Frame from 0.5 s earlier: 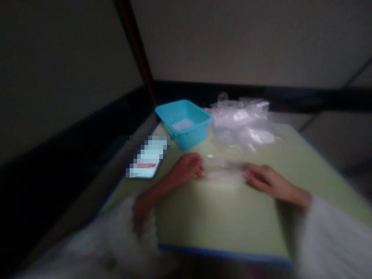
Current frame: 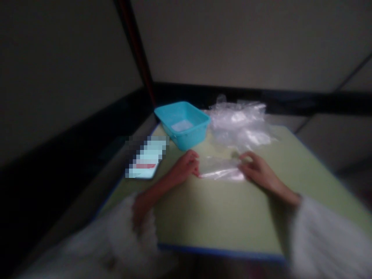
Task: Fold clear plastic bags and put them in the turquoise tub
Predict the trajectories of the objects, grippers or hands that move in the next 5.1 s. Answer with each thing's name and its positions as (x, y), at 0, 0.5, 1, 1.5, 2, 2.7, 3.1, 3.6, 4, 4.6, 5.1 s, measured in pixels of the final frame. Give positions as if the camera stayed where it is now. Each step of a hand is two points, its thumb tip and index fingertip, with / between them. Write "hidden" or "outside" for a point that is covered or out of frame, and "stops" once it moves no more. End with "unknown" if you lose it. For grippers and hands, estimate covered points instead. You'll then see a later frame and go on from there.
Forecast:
clear plastic bag: (220, 169) (222, 178) (222, 178) (223, 179) (219, 179) (222, 181) (222, 180) (222, 179) (224, 178) (230, 182) (226, 179)
left hand: (197, 164)/(198, 161) (205, 175)/(203, 172) (206, 174)/(203, 173) (209, 173)/(204, 173) (204, 167)/(207, 166) (220, 203)/(227, 180) (218, 211)/(228, 183) (212, 217)/(225, 188) (224, 183)/(227, 171) (240, 193)/(229, 167) (231, 196)/(223, 170)
right hand: (238, 166)/(241, 161) (239, 169)/(245, 162) (239, 167)/(242, 162) (240, 167)/(240, 161) (225, 187)/(222, 164) (228, 184)/(224, 164) (230, 184)/(225, 165) (234, 182)/(229, 163) stops

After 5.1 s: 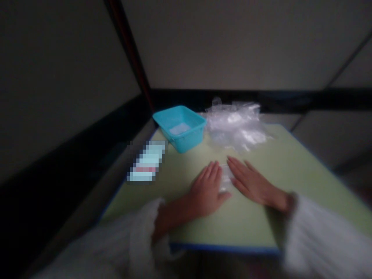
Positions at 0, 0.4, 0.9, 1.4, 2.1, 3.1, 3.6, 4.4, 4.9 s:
clear plastic bag: (225, 179) (225, 177) (227, 177) (217, 174) (215, 169) (214, 169) (220, 178) (222, 178) (217, 173)
left hand: (230, 195)/(221, 170) (224, 195)/(219, 169) (215, 192)/(219, 169) (195, 167)/(203, 154) (225, 214)/(232, 185) unknown
right hand: (232, 180)/(226, 161) (239, 167)/(231, 158) (244, 158)/(239, 156) (241, 172)/(238, 175) (247, 189)/(248, 198) (245, 190)/(248, 199) (245, 190)/(244, 197) (242, 190)/(238, 192) (241, 185)/(239, 187)

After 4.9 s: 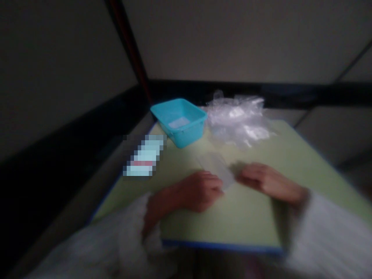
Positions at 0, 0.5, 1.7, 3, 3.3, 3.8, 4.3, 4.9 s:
clear plastic bag: (217, 170) (217, 170) (229, 170) (227, 166) (228, 166) (225, 165) (221, 167) (225, 169)
left hand: (217, 196)/(214, 199) (216, 198)/(213, 201) (219, 183)/(218, 184) (218, 171)/(215, 153) (217, 171)/(215, 152) (217, 170)/(215, 150) (217, 168)/(212, 149) (221, 181)/(225, 163)
right hand: (241, 182)/(240, 184) (241, 184)/(243, 188) (245, 184)/(245, 188) (235, 166)/(241, 158) (235, 165)/(241, 157) (234, 167)/(231, 160) (222, 188)/(220, 162) (224, 189)/(223, 160)

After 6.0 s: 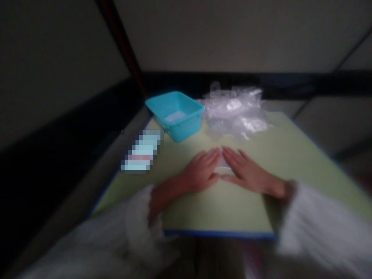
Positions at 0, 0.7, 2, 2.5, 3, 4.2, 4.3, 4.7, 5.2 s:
clear plastic bag: (223, 161) (227, 159) (230, 159) (227, 159) (227, 160) (217, 148) (214, 142) (196, 121) (202, 111)
turquoise plastic tub: (176, 115) (176, 115) (176, 115) (176, 115) (176, 115) (176, 115) (177, 116) (177, 120) (186, 122)
left hand: (218, 176)/(222, 156) (219, 177)/(224, 159) (220, 161)/(219, 164) (217, 157)/(215, 150) (220, 163)/(223, 153) (188, 138)/(186, 132) (174, 126)/(165, 124) (167, 120)/(161, 126) (172, 130)/(170, 132)
right hand: (223, 181)/(221, 153) (236, 169)/(234, 172) (236, 158)/(236, 145) (233, 160)/(228, 157) (232, 161)/(225, 154) (220, 144)/(216, 138) (218, 138)/(214, 133) (199, 117)/(194, 113) (207, 107)/(202, 102)

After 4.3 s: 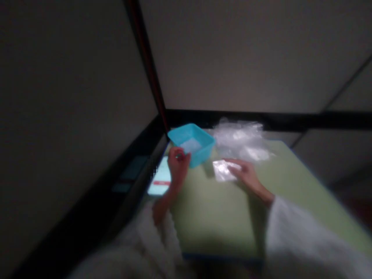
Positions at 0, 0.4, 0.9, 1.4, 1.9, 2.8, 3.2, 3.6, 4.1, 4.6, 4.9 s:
clear plastic bag: (225, 170) (210, 153) (216, 146) (215, 156) (216, 161) (214, 157) (216, 163) (216, 163) (216, 165) (217, 167) (218, 168)
turquoise plastic tub: (192, 144) (192, 146) (199, 149) (225, 164) (227, 167) (223, 163) (227, 165) stops
left hand: (192, 155)/(184, 153) (185, 149)/(179, 153) (190, 159)/(187, 159) (210, 174)/(205, 177) stops
right hand: (228, 167)/(224, 162) (213, 151)/(208, 146) (220, 143)/(215, 138) (221, 152)/(217, 153) (221, 159)/(214, 157) (221, 157)/(216, 157) (223, 159)/(215, 157) (224, 157)/(219, 157) (221, 158)/(217, 160) (217, 168)/(209, 160) (219, 175)/(208, 162)

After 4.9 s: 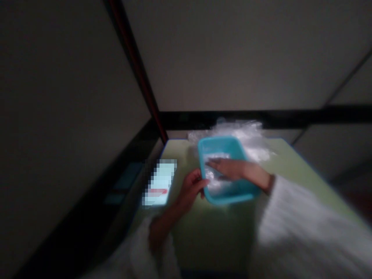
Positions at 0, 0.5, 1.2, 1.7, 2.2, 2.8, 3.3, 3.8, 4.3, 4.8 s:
clear plastic bag: (217, 170) (216, 170) (215, 169) (214, 169) (214, 169) (205, 160) (188, 151) stops
turquoise plastic tub: (226, 170) (226, 170) (226, 170) (226, 169) (225, 168) (210, 158) (189, 149) stops
right hand: (219, 178)/(206, 165) (222, 180)/(207, 171) (223, 181)/(208, 169) (218, 181)/(209, 173) (221, 181)/(213, 176) (223, 172)/(215, 169) (242, 172)/(238, 174) (246, 173)/(242, 173) (240, 172)/(238, 162) (246, 167)/(244, 159)

